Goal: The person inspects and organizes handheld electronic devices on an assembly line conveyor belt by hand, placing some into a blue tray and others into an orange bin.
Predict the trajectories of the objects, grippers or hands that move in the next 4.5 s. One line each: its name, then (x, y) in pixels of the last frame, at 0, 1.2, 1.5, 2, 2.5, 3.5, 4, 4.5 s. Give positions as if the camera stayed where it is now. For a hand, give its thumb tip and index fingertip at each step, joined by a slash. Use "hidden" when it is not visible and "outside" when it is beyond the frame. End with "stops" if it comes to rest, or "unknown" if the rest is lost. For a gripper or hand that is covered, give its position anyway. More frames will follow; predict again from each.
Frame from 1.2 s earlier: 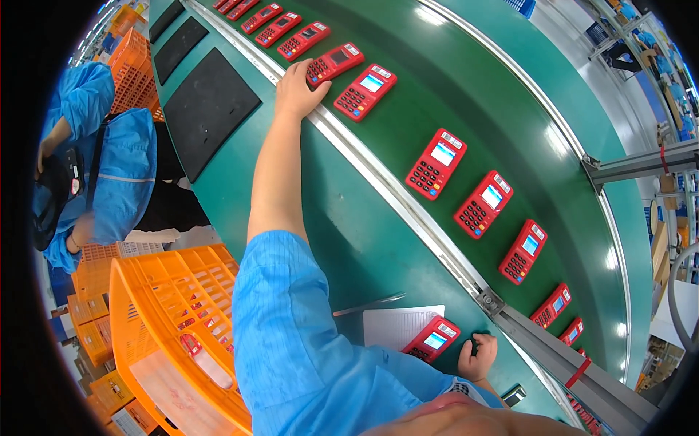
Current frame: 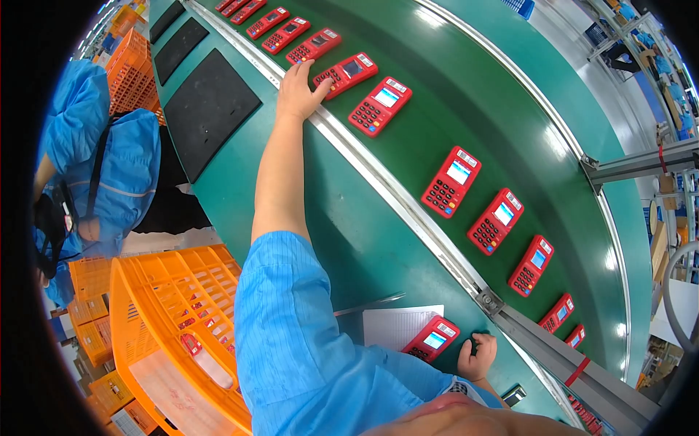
red handheld payment terminal: (313, 46) (319, 51) (321, 52) (325, 54) stops
red handheld payment terminal: (286, 35) (286, 35) (286, 35) (286, 35) (286, 35) (294, 40) (298, 43) (299, 43)
left hand: (328, 81)/(310, 60) (315, 75)/(311, 59) (316, 74)/(317, 58) (320, 76)/(321, 61) (322, 81)/(324, 65) (297, 62)/(294, 49) (299, 62)/(301, 53) (302, 65)/(304, 56)
right hand: (466, 345)/(474, 337) (462, 335)/(468, 329) (459, 335)/(466, 328) (457, 332)/(464, 324) (454, 329)/(462, 321) (448, 322)/(455, 315) (446, 320)/(454, 312) unknown

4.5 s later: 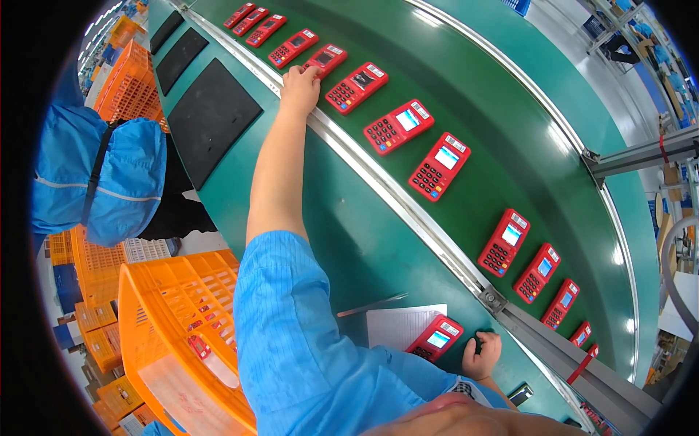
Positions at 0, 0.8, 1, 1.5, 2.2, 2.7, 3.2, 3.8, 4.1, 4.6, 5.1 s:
left hand: (317, 81)/(318, 70) (296, 70)/(293, 63) (294, 66)/(290, 57) (293, 62)/(290, 53) (293, 63)/(295, 54) (294, 63)/(297, 55) (297, 64)/(299, 54) (272, 60)/(269, 53) (273, 61)/(270, 54) (273, 75)/(268, 68) (283, 102)/(280, 91)

